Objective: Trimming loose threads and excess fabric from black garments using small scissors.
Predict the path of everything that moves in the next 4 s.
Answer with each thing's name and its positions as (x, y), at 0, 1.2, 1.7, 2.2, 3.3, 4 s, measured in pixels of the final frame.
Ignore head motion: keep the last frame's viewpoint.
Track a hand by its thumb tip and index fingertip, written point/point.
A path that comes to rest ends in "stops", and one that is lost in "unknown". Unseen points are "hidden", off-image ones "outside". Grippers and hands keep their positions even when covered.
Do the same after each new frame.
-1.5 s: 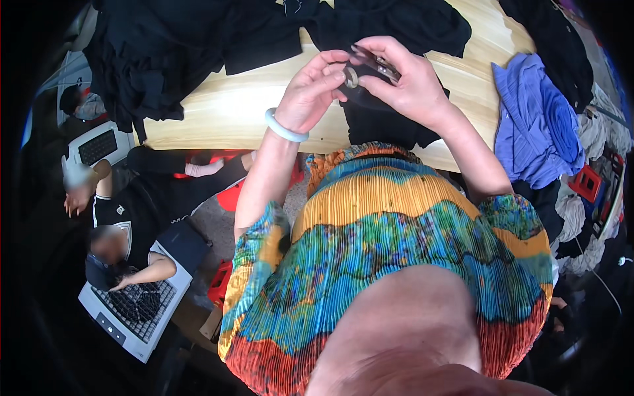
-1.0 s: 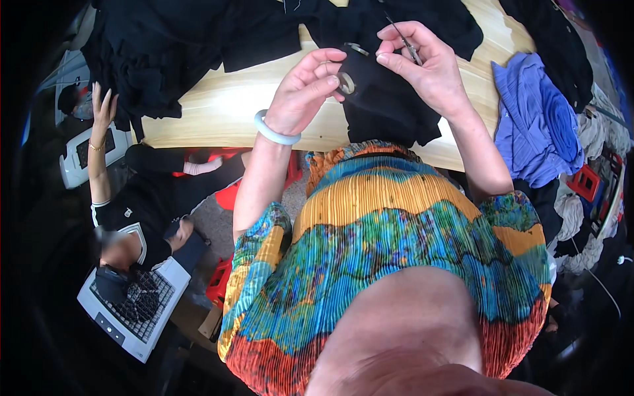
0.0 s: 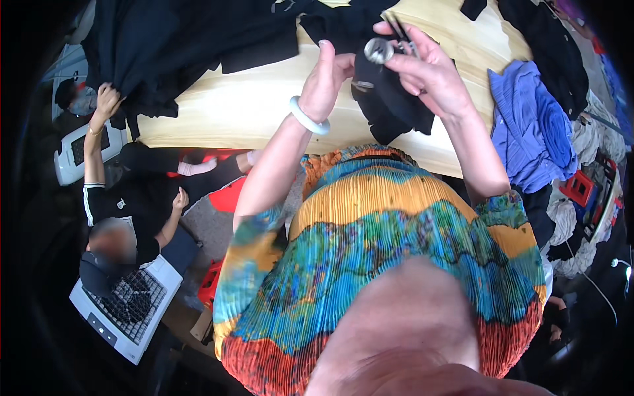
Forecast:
small thread snips: (402, 38) (377, 83) (373, 58) (381, 59) (367, 100) (381, 85)
black garment with round buttons: (386, 87) (375, 124) (375, 112) (376, 107) (391, 80) (383, 110)
left hand: (322, 41)/(370, 64) (332, 110)/(351, 97) (357, 106)/(347, 92) (352, 101)/(353, 96) (350, 102)/(351, 98) (356, 101)/(354, 82)
right hand: (391, 61)/(379, 27) (368, 106)/(348, 69) (371, 79)/(356, 64) (378, 79)/(365, 67) (379, 102)/(370, 114) (371, 90)/(376, 83)

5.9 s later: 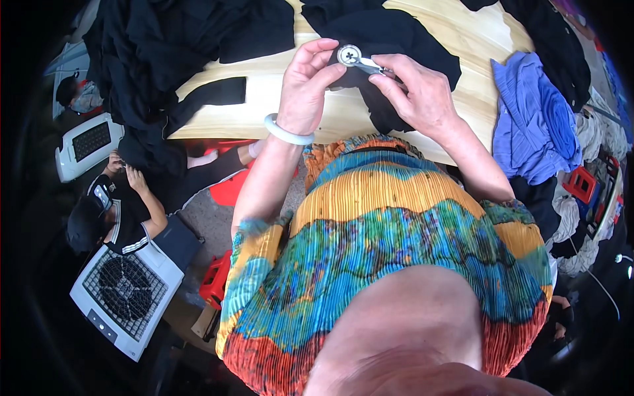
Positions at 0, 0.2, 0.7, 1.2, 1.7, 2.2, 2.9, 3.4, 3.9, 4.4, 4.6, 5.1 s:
small thread snips: (372, 66) (369, 68) (368, 68) (391, 53) (385, 46) (385, 49) (394, 49) (388, 49) (385, 47) (365, 47) (375, 45) (396, 21)
black garment with round buttons: (386, 48) (387, 48) (388, 48) (384, 87) (381, 84) (380, 83) (383, 82) (385, 85) (380, 73) (389, 92) (384, 90) (381, 72)
left hand: (342, 67)/(335, 42) (342, 68)/(336, 44) (347, 71)/(341, 48) (349, 71)/(344, 44) (352, 64)/(346, 44) (344, 57)/(346, 56) (341, 55)/(344, 57) (351, 62)/(356, 52) (334, 54)/(339, 58) (346, 58)/(352, 64) (326, 36)/(333, 44) (349, 76)/(355, 55)
right hand: (376, 80)/(380, 63) (377, 81)/(381, 65) (375, 80)/(379, 64) (373, 67)/(382, 31) (372, 62)/(372, 32) (372, 64)/(371, 36) (384, 63)/(382, 42) (382, 64)/(374, 36) (396, 54)/(386, 56) (372, 65)/(354, 51) (376, 68)/(358, 53) (386, 49)/(372, 32)

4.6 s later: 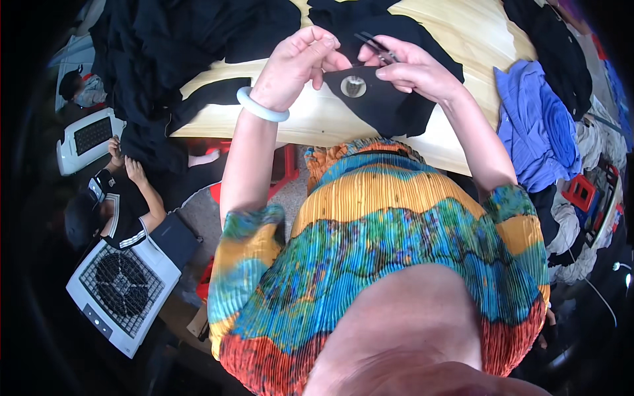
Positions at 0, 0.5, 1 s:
small thread snips: (378, 49) (400, 26) (401, 23)
black garment with round buttons: (386, 94) (384, 76) (389, 73)
left hand: (331, 40)/(337, 47) (353, 79)/(358, 59) (340, 70)/(353, 51)
right hand: (380, 72)/(362, 56) (389, 53)/(377, 36) (378, 43)/(372, 25)

